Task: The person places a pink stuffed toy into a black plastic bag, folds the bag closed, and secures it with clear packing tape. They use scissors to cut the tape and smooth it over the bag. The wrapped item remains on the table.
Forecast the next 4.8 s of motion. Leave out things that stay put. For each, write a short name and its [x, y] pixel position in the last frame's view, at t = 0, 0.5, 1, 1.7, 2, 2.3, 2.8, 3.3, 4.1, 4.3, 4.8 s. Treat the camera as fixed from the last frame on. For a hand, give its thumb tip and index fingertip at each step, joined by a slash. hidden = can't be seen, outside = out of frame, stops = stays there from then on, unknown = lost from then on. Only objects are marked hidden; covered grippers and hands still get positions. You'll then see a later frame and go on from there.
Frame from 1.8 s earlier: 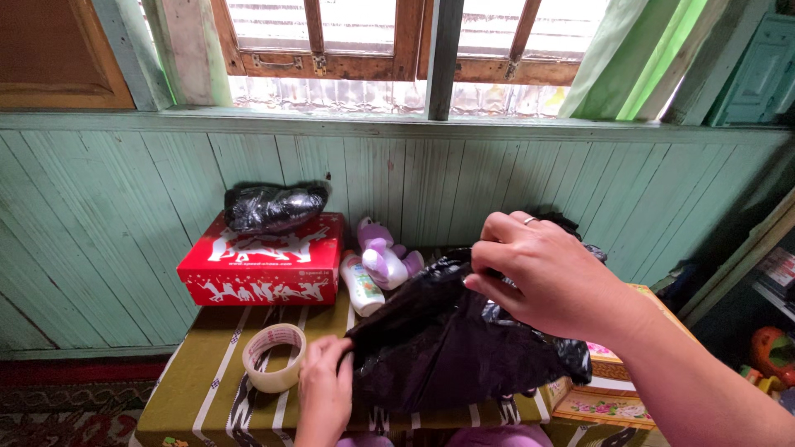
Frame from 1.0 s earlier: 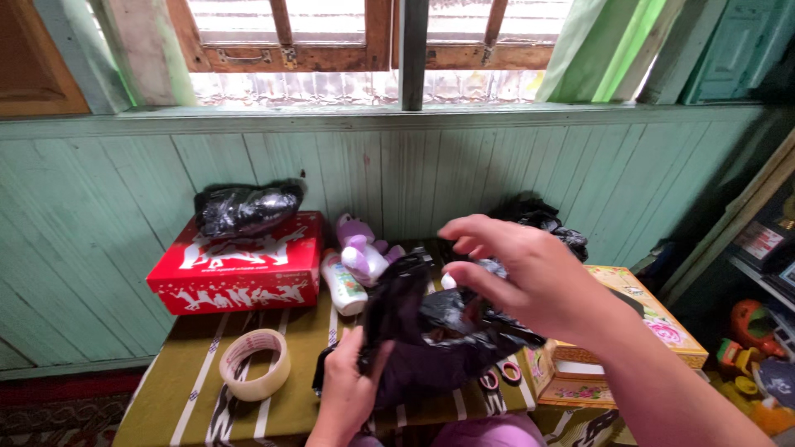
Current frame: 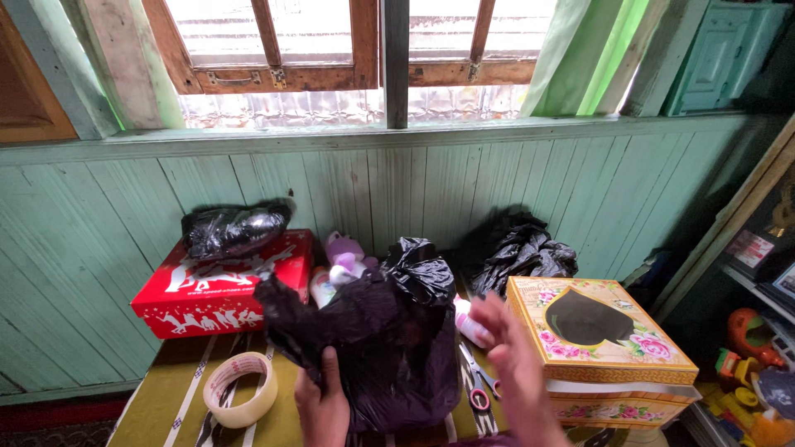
black plastic bag bundle: [383, 341] [381, 346] [394, 361] [402, 382] [402, 392] [406, 394] [401, 390] [395, 391] [386, 394] stops
left hand: [330, 349]/[327, 342] [332, 352]/[326, 349] [347, 378]/[337, 357] [357, 372]/[354, 345] [371, 358]/[382, 359] [377, 372]/[389, 359] [385, 367]/[386, 372] [400, 396]/[373, 333] [406, 422]/[384, 429] [399, 430]/[380, 400] outside/[393, 443]
right hand: [506, 352]/[494, 298] [423, 366]/[421, 333] [418, 352]/[430, 300] [423, 361]/[418, 332] [431, 388]/[413, 379] [422, 383]/[412, 366] [426, 367]/[417, 310] [409, 348]/[408, 327] [412, 446]/[415, 429] stops

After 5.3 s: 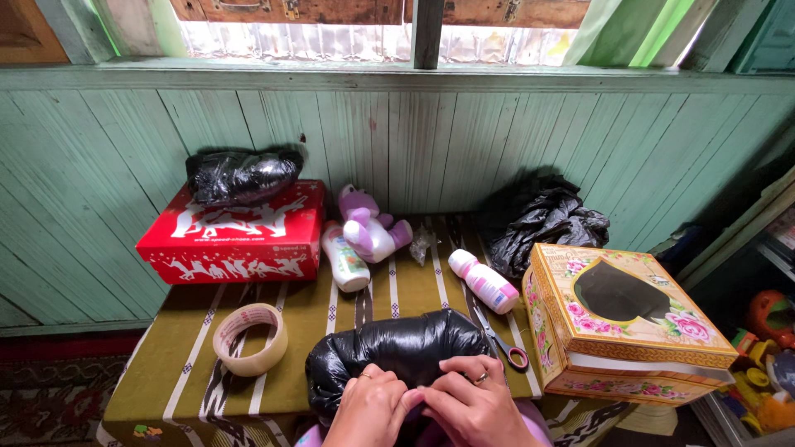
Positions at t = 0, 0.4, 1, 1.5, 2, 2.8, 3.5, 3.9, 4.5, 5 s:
left hand: [417, 395]/[400, 405] [426, 435]/[401, 399] [402, 395]/[389, 393] [402, 385]/[389, 383] [401, 384]/[390, 379] [415, 431]/[371, 395] [385, 402]/[371, 378] [412, 413]/[402, 400] [407, 386]/[397, 377] [399, 413]/[349, 354]
right hand: [426, 410]/[424, 392] [429, 410]/[432, 400] [420, 403]/[419, 381] [421, 404]/[414, 381] [407, 403]/[404, 376] [410, 395]/[406, 372] [411, 392]/[407, 369] [416, 385]/[406, 368] [410, 410]/[404, 372] [411, 391]/[402, 371]

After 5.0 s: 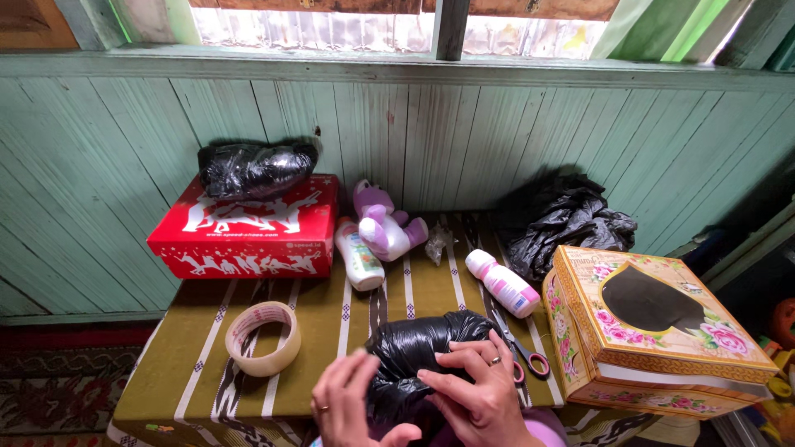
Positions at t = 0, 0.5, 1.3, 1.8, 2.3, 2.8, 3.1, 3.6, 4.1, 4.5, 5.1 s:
black plastic bag bundle: [430, 360] [430, 349] [430, 345] stops
left hand: [419, 423]/[367, 360] [388, 389]/[375, 365] [441, 406]/[417, 364] [430, 400]/[415, 376] [425, 396]/[415, 373] [432, 396]/[421, 362] [436, 407]/[433, 367] [433, 383]/[425, 373] [436, 379]/[426, 375] [440, 378]/[427, 371] [438, 375]/[431, 344]
right hand: [431, 399]/[423, 379] [430, 382]/[422, 362] [433, 382]/[443, 374] [450, 388]/[460, 354] [459, 394]/[464, 358] [451, 393]/[450, 371] [455, 400]/[453, 380] [445, 381]/[449, 367] [448, 375]/[439, 350] [448, 370]/[442, 354] [446, 367]/[440, 353]

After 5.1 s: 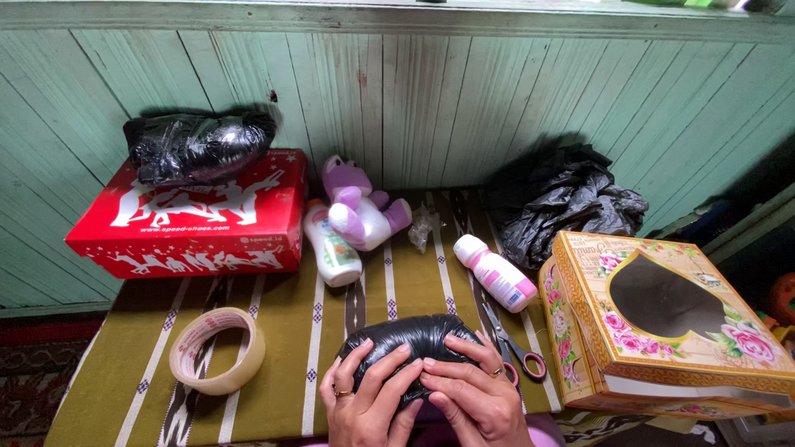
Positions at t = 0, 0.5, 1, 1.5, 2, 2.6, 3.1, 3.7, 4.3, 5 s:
black plastic bag bundle: [412, 359] [411, 359] [410, 359] [415, 371] [402, 376] [414, 370] [425, 365] [430, 369] [421, 376] [412, 376]
left hand: [422, 400]/[414, 363] [414, 395]/[411, 373] [413, 393]/[410, 376] [423, 421]/[391, 348] [403, 417]/[375, 384] [382, 354]/[367, 313] [399, 350]/[393, 348] [401, 359]/[394, 358] [404, 373]/[396, 371] [401, 376]/[393, 379]
right hand: [431, 392]/[425, 375] [426, 394]/[423, 377] [426, 391]/[431, 359] [428, 380]/[424, 358] [428, 376]/[421, 358] [419, 347]/[417, 341] [467, 328]/[459, 281] [467, 371]/[469, 358] [448, 386]/[449, 353] [431, 389]/[430, 348]

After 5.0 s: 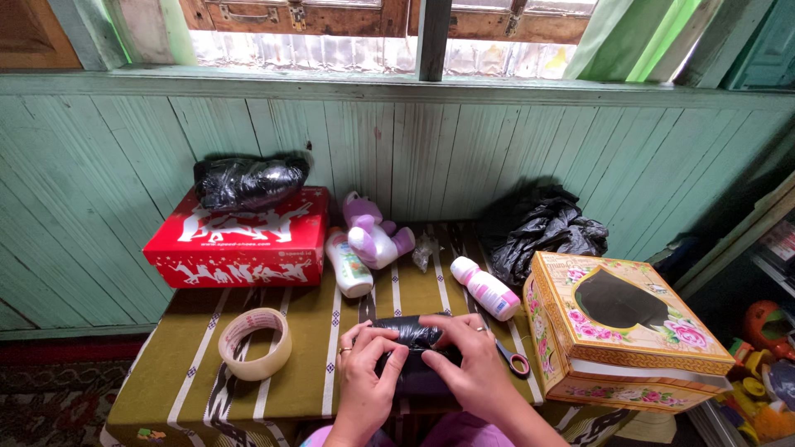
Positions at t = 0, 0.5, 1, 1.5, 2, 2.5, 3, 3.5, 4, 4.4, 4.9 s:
black plastic bag bundle: [412, 351] [398, 352] [396, 349] [389, 357] [389, 360] [385, 357] [380, 353] [382, 354] [391, 352] stops
roll of clear packing tape: [255, 344] [255, 344] [255, 344] [255, 344] [292, 379] [397, 434] [391, 418] [397, 420] stops
left hand: [404, 351]/[398, 355] [386, 350]/[379, 339] [379, 349]/[369, 331] [313, 333]/[283, 282] [297, 390]/[292, 335] [394, 446]/[391, 406] [390, 420]/[384, 375] [401, 428]/[390, 375] [400, 419]/[385, 367] [405, 421]/[386, 366] [410, 423]/[387, 367]
right hand: [427, 360]/[427, 330] [406, 359]/[391, 337] [388, 367]/[389, 355] [384, 364]/[388, 361] [384, 365]/[389, 363] [386, 361]/[389, 357] [383, 365]/[395, 349] [389, 361]/[397, 354] [400, 349]/[395, 344] [398, 385]/[399, 379] [402, 383]/[410, 380]

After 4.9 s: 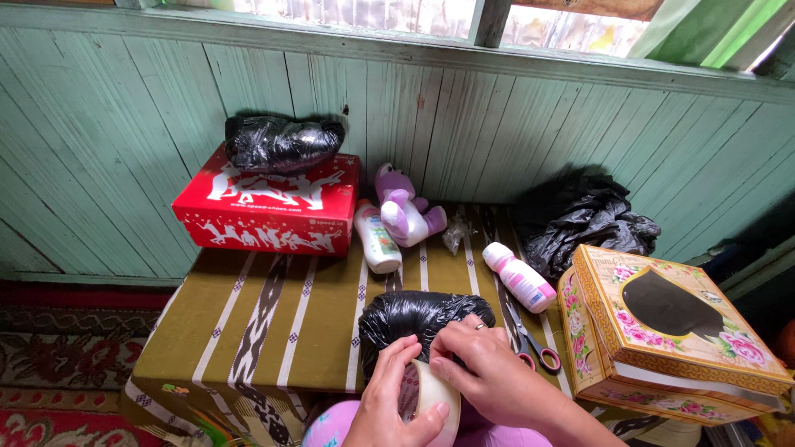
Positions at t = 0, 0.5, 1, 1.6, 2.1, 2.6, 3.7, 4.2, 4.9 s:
black plastic bag bundle: [425, 329] [425, 328] [428, 327] [434, 316] [432, 306] [439, 302] [440, 318] [441, 320] [439, 313]
roll of clear packing tape: [429, 402] [431, 401] [435, 401] [452, 397] [453, 389] [426, 372] [428, 338] [434, 316] [452, 325]
left hand: [438, 409]/[413, 348] [442, 407]/[414, 347] [442, 404]/[415, 346] [418, 348]/[417, 327] [411, 320]/[406, 312] [413, 320]/[412, 310] [406, 331]/[408, 322] [409, 339]/[412, 331] [423, 341]/[424, 332]
right hand: [435, 368]/[442, 366] [438, 370]/[444, 364] [445, 377]/[444, 365] [454, 354]/[451, 351] [460, 369]/[459, 358] [430, 330]/[425, 322] [419, 308]/[419, 301] [428, 303]/[422, 281] [441, 330]/[455, 280]

